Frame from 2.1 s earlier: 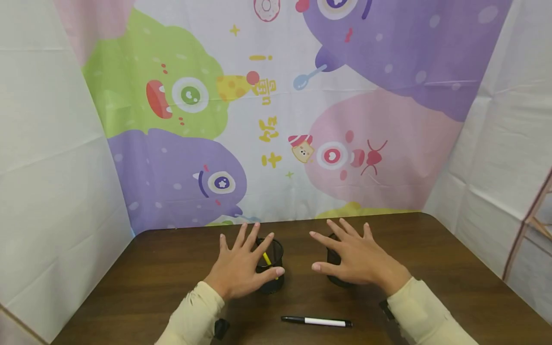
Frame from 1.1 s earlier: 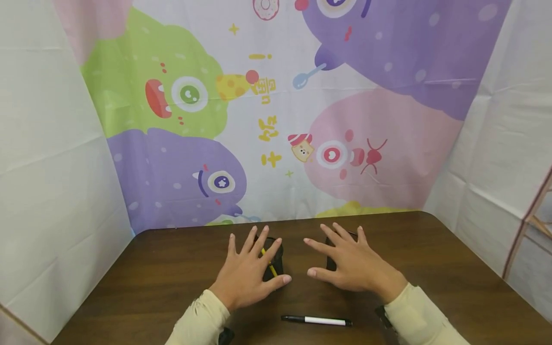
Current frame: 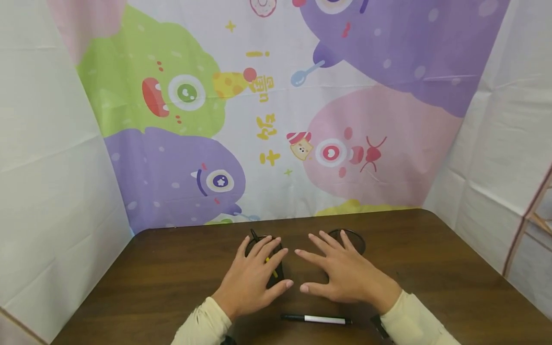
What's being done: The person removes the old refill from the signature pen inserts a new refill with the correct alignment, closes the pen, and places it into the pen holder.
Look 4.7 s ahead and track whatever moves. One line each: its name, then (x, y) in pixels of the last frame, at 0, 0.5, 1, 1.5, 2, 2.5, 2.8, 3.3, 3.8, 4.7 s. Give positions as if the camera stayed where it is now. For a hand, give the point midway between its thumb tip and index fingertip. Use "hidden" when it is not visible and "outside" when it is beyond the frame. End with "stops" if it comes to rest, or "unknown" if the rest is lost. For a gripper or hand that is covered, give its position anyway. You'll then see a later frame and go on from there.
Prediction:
left hand: (287, 260) (286, 265) (285, 267) (286, 270) (285, 274) (293, 279) stops
right hand: (295, 264) (294, 272) (296, 279) (298, 286) (299, 294) (307, 301) (304, 300) (305, 304) (309, 312) (311, 314)

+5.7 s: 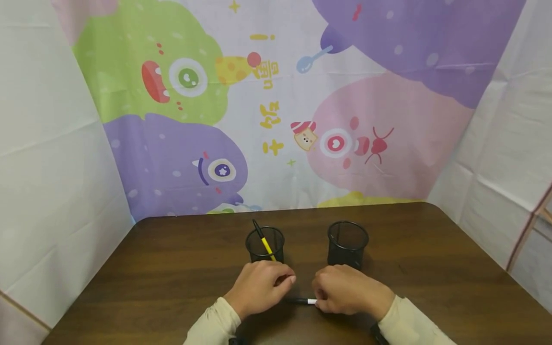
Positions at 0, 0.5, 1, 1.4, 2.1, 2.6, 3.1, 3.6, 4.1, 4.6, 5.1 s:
black and white pen: (314, 302) (313, 296) (310, 287) (308, 283) (304, 276) (303, 275) (300, 273) stops
right hand: (315, 297) (314, 292) (311, 284) (308, 279) (304, 273) stops

